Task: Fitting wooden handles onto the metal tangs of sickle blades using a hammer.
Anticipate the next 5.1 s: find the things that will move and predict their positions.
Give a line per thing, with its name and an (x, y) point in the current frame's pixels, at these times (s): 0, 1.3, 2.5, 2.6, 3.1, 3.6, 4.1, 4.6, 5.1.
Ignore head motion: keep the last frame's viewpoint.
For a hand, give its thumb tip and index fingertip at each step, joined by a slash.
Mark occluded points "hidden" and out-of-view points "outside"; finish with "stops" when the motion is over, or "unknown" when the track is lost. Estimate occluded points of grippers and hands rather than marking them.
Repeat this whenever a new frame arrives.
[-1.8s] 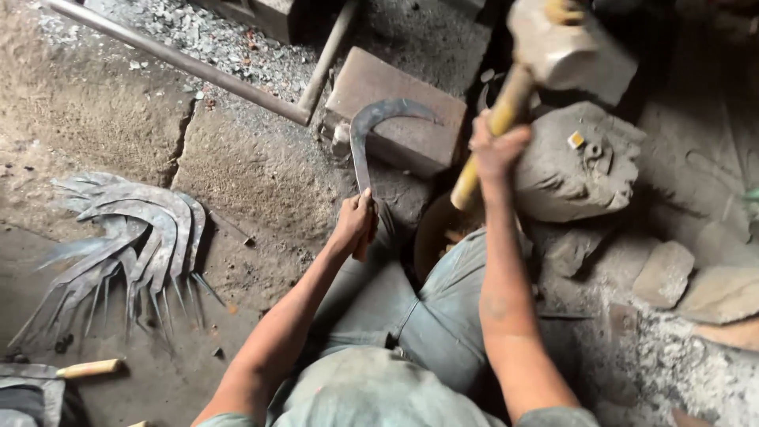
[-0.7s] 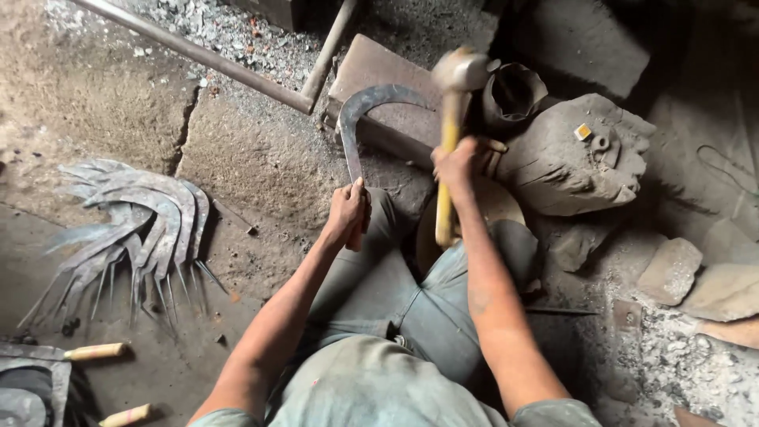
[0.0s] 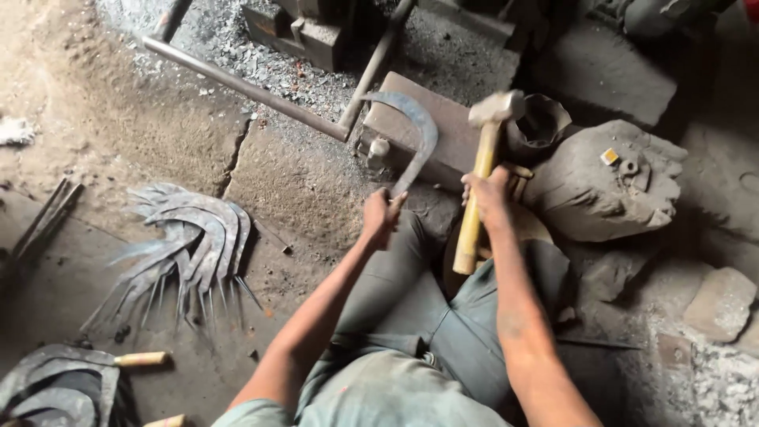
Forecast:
hammer with yellow handle: (485, 160) (503, 120) (458, 114) (428, 140) (431, 159) (442, 168) (443, 176) stops
sickle with reddish wooden handle: (427, 140) (452, 162) (447, 180) (446, 188) (433, 213) (339, 103) (410, 118) (380, 155) (368, 164)
left hand: (402, 191)/(392, 202) (411, 206)/(409, 216) (420, 212)/(413, 239) (419, 213)/(412, 240) (412, 218)/(410, 235) (350, 193)/(350, 197) (381, 188)/(381, 174) (393, 132)/(400, 112) (378, 154)/(372, 165)
right hand: (464, 176)/(476, 176) (469, 159)/(487, 159) (444, 150)/(457, 148) (427, 164)/(439, 159) (423, 178)/(428, 173) (432, 170)/(450, 166) (372, 212)/(377, 221) (391, 202)/(404, 206) (444, 168)/(449, 173)

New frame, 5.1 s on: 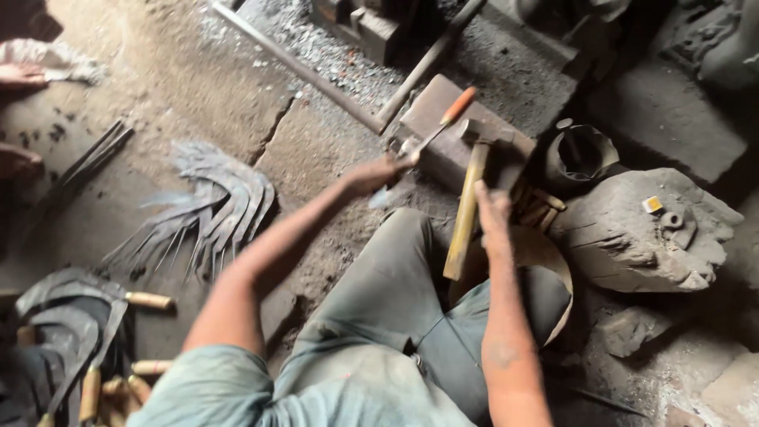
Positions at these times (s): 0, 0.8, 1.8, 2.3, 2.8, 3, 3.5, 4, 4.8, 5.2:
hammer with yellow handle: (473, 184) (477, 129) (472, 146) (470, 162) (488, 151) (487, 152) (496, 171) (499, 170) (502, 163) (510, 159)
sickle with reddish wooden handle: (406, 164) (414, 176) (407, 188) (283, 199) (259, 245) (271, 241) (245, 225) (228, 223) (100, 308) (100, 308)
curved sickle blade with tang: (247, 196) (247, 196) (247, 196) (247, 196) (247, 196) (247, 196) (247, 196) (247, 196) (247, 196) (241, 166)
left hand: (417, 155)/(409, 165) (422, 168)/(410, 189) (416, 179)/(408, 198) (295, 180)/(300, 185) (278, 232)/(281, 229) (291, 228)/(292, 228) (255, 220)/(258, 220) (237, 219)/(243, 216) (148, 271)/(160, 271) (256, 208)/(244, 201)
right hand: (480, 182)/(484, 187) (464, 144)/(471, 157) (459, 153)/(469, 166) (459, 155)/(465, 165) (475, 150)/(486, 154) (478, 153)/(489, 156) (489, 151)/(507, 149) (494, 144)/(507, 153) (494, 149)/(507, 151) (498, 158)/(508, 164)

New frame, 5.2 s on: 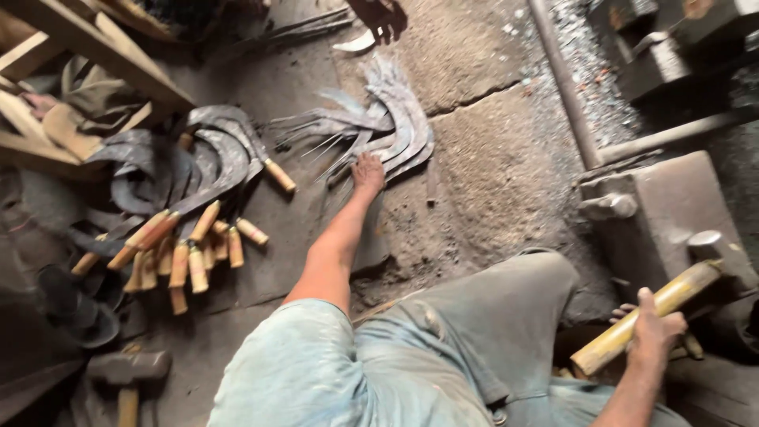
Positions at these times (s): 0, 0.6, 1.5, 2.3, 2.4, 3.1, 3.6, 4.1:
hammer with yellow handle: (666, 302) (656, 297) outside outside (689, 282) (737, 260) (710, 297) (669, 323)
curved sickle blade with tang: (403, 133) (401, 178) (667, 251) (689, 268) (683, 273) (683, 295) (673, 289) (704, 266)
left hand: (380, 170)/(375, 158) (396, 207)/(395, 210) (593, 267)/(582, 282) (587, 275)/(563, 290) (588, 278)/(563, 291) (575, 289)/(543, 293) (567, 275)/(538, 275) (605, 260)/(585, 268)
right hand: (644, 288)/(648, 300) (656, 281)/(641, 282) outside (731, 289)/(743, 313) (692, 287)/(706, 303) (661, 277)/(668, 284) (642, 292)/(656, 304) (620, 311)/(631, 324)

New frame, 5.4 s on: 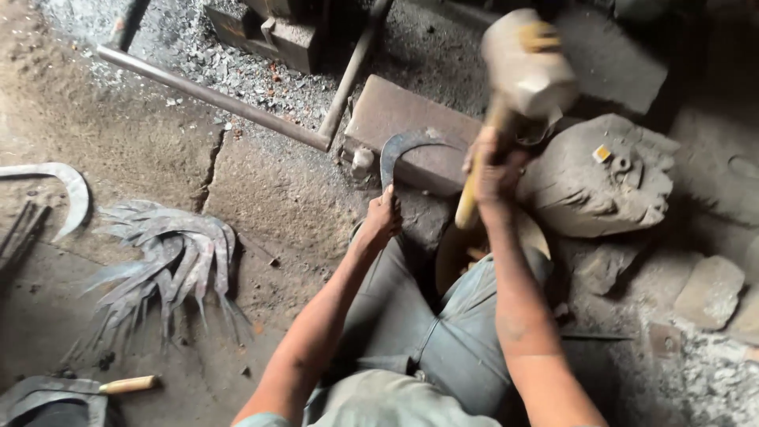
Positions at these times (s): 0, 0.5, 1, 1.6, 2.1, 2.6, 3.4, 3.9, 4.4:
hammer with yellow handle: (500, 119) (534, 114) (521, 112) (453, 179) (452, 190) (452, 190) (417, 174) (593, 105) (524, 104)
curved sickle blade with tang: (389, 154) (374, 161) (372, 158) (363, 186) (399, 117) (398, 125) (351, 141) (358, 145) (359, 161)
left hand: (391, 186)/(390, 211) (380, 193)/(385, 217) (378, 192)/(385, 215) (359, 182)/(372, 194) (396, 183)/(396, 181) (363, 116)/(352, 95) (356, 166)/(356, 178) (363, 165)/(360, 178) (361, 182)/(356, 195)
right hand: (482, 152)/(470, 174) (495, 151)/(481, 166) (503, 138)/(498, 154) (445, 163)/(442, 189) (422, 186)/(422, 184) (434, 181)/(436, 200) (403, 178)/(407, 181) (501, 92)/(511, 95) (472, 129)/(474, 145)

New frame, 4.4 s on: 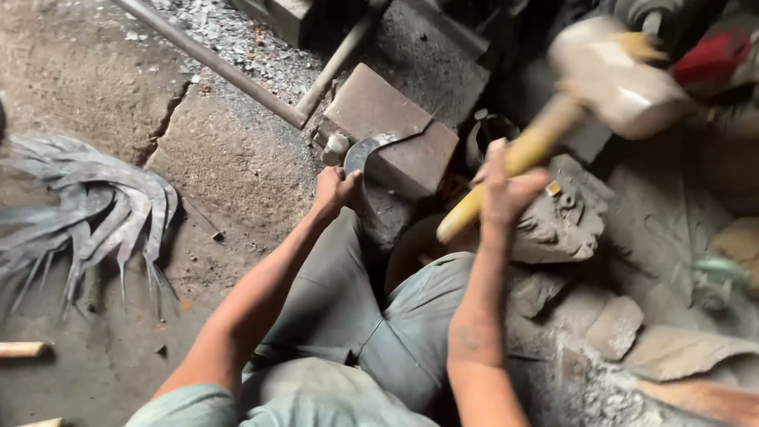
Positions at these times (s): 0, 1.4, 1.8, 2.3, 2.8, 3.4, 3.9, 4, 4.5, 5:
hammer with yellow handle: (551, 125) (456, 131) (455, 147) (446, 160) (433, 161) (428, 173) stops
curved sickle blade with tang: (361, 149) (358, 170) (342, 155) (335, 178) (330, 190) (335, 167) (366, 173) (365, 175) (369, 187) (403, 280)
pale wooden handle: hidden hidden hidden hidden hidden (494, 281) (454, 284) (449, 285) (538, 268) (586, 236)
left hand: (360, 171)/(352, 184) (340, 188)/(347, 175) (330, 171)/(331, 180) (317, 197)/(318, 197) (297, 221)/(305, 204) (316, 205)/(312, 204) (352, 201)/(342, 201) (351, 202)/(341, 203) (338, 221)/(338, 216) (349, 301)/(354, 302)
right hand: (493, 139)/(491, 156) (429, 163)/(434, 169) (452, 157)/(449, 166) (444, 163)/(441, 178) (429, 153)/(421, 172) (506, 259)/(505, 263) (446, 287)/(461, 280) (440, 283)/(454, 281) (548, 261)/(542, 253) (634, 213)/(621, 227)

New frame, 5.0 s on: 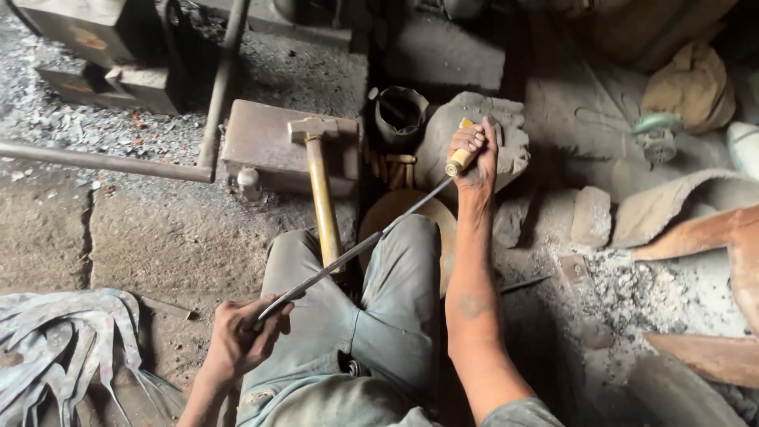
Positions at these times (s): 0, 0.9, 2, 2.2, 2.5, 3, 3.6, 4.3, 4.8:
hammer with yellow handle: (318, 176) (318, 176) (318, 176) (328, 179) (338, 173) (334, 80) (331, 40) (465, 235) (520, 332)
curved sickle blade with tang: (326, 270) (313, 264) (275, 181) hidden hidden hidden hidden hidden (330, 207)
pale wooden handle: (463, 157) (392, 158) (257, 163) (249, 130) (256, 131) (256, 135) (257, 142) (240, 134) (296, 118)
left hand: (284, 313)/(291, 312) (304, 291)/(322, 299) (274, 160)/(264, 146) (273, 126)/(266, 121) (285, 127)/(278, 138) (284, 135)/(271, 149) (282, 140)/(273, 151) (264, 132)/(263, 143) (306, 113)/(311, 123)
right hand: (488, 119)/(483, 135) (430, 94)/(424, 117) (291, 186)/(280, 167) (320, 190)/(334, 180) (328, 142)/(315, 151) (309, 97)/(314, 96) (292, 64)/(301, 70) (425, 256)/(431, 239) (474, 322)/(492, 314)

